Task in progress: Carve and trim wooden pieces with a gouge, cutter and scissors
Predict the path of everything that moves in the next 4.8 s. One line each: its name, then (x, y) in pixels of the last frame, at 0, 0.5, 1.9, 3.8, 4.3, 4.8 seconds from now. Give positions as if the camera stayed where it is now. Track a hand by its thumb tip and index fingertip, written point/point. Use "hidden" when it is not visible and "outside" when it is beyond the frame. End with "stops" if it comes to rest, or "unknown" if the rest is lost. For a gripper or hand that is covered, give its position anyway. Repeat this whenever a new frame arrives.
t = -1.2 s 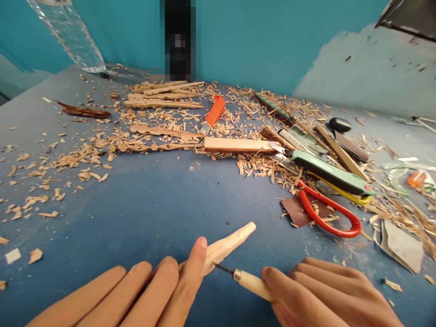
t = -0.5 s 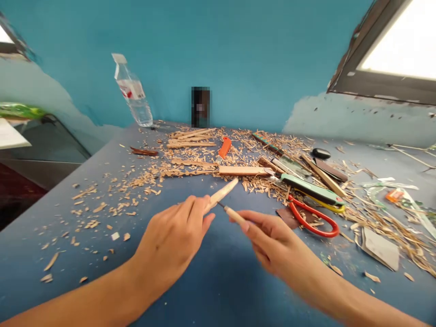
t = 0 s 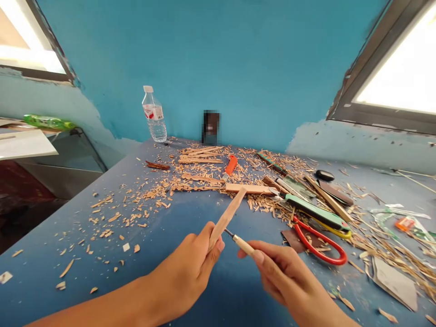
carved wooden stick: (221, 226) (228, 240) (235, 253) (190, 204) (197, 204) (177, 188)
wooden-handled gouge: (249, 250) (246, 257) (251, 273) hidden hidden hidden
left hand: (225, 240)/(218, 257) (222, 254)/(220, 255) (242, 263)/(225, 281) (195, 208)/(189, 236) (198, 213)/(192, 237) (188, 193)/(180, 222)
right hand: (254, 251)/(238, 260) (251, 253)/(241, 275) (245, 277)/(252, 292) unknown

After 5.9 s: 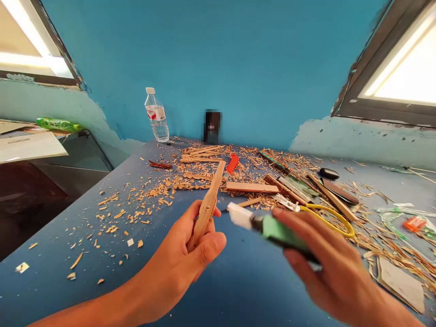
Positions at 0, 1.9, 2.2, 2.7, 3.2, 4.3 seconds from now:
carved wooden stick: (206, 213) hidden (200, 216) (208, 222) (209, 222) (213, 228)
wooden-handled gouge: (245, 203) (245, 203) (241, 199) (243, 225) (243, 224) (245, 238)
green and black utility cutter: (286, 235) (328, 214) stops
right hand: (292, 241)/(281, 210) (259, 216)/(250, 207) (247, 204)/(243, 203) (257, 230)/(245, 224) (264, 234)/(247, 227) (249, 235)/(243, 247)

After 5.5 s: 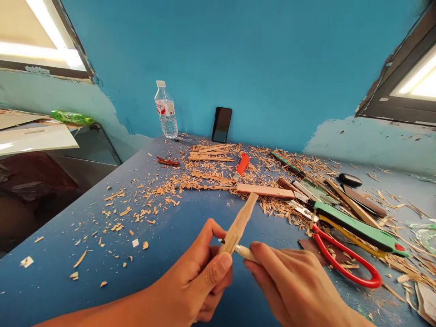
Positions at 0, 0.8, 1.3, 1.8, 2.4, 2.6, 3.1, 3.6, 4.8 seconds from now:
carved wooden stick: (232, 239) (233, 254) (243, 225) (271, 315) (180, 211) (136, 180) (195, 224) (191, 223) (234, 250)
wooden-handled gouge: (249, 254) (250, 267) (255, 228) (258, 257) (266, 322) (291, 238) (300, 251) (285, 268) hidden
left hand: (231, 248)/(227, 262) (238, 268)/(240, 266) (254, 239)/(256, 237) outside/(261, 324) (167, 238)/(183, 228) (150, 174)/(158, 178) (195, 213)/(214, 221) (208, 226)/(198, 241) (257, 265)/(247, 271)
right hand: (249, 263)/(255, 277) (254, 275)/(272, 306) (255, 238)/(266, 244) outside (277, 319)/outside (293, 243)/(293, 266) (297, 255)/(285, 249) (283, 272)/(274, 265) unknown

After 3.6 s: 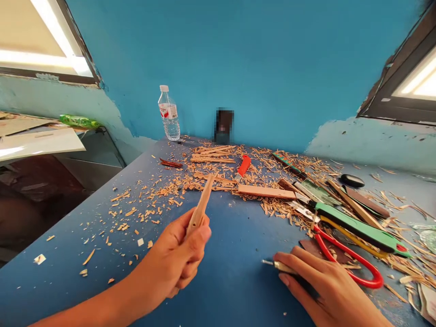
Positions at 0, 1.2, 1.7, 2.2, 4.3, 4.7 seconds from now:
carved wooden stick: (195, 223) (236, 249) (235, 247) (236, 246) (238, 251) (242, 255)
left hand: (211, 226)/(202, 240) (258, 263)/(249, 270) (258, 269)/(244, 271) (253, 256)/(237, 271) (243, 256)/(254, 257) (248, 264)/(260, 252)

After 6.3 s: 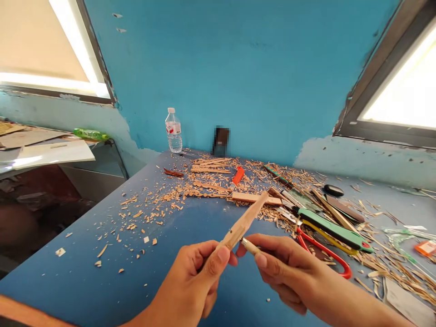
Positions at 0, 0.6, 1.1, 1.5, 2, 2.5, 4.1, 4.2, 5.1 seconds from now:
carved wooden stick: (233, 235) (186, 193) (206, 200) (224, 217) (222, 226) (222, 226) (226, 234) (225, 235) (228, 225)
wooden-handled gouge: (253, 249) (278, 234) (237, 245) stops
green and black utility cutter: (330, 229) (330, 229) (328, 226) (311, 234) (255, 259) (250, 263) hidden hidden (249, 256)
left hand: (230, 241)/(233, 266) (187, 194)/(190, 197) (214, 215)/(210, 210) (243, 238)/(231, 226) (233, 244)/(231, 242) (232, 239)/(231, 248) (233, 246)/(224, 253) (234, 251)/(222, 259) (241, 241)/(225, 249)
right hand: (252, 251)/(237, 241) (289, 244)/(275, 220) (322, 225)/(320, 218) (312, 242)/(302, 219) (254, 274)/(250, 243) (247, 278)/(249, 241) unknown

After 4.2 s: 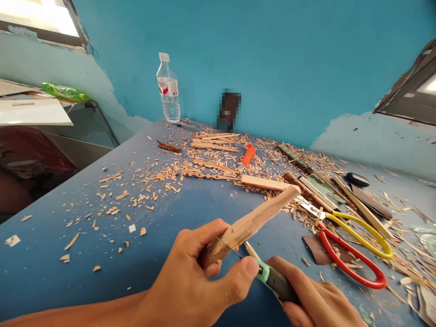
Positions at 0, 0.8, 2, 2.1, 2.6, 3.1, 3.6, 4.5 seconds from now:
carved wooden stick: (236, 234) (243, 223) (233, 215) (233, 214) (232, 212) (235, 214) (219, 210) (223, 229)
green and black utility cutter: hidden (286, 281) (276, 262) (275, 260) (297, 277) (295, 269) (330, 263) (324, 269)
left hand: (252, 262)/(231, 266) (264, 251)/(238, 255) (245, 238)/(233, 258) (246, 237)/(235, 256) (249, 247)/(242, 238) (252, 238)/(240, 250) (243, 228)/(228, 222) (250, 248)/(234, 242)

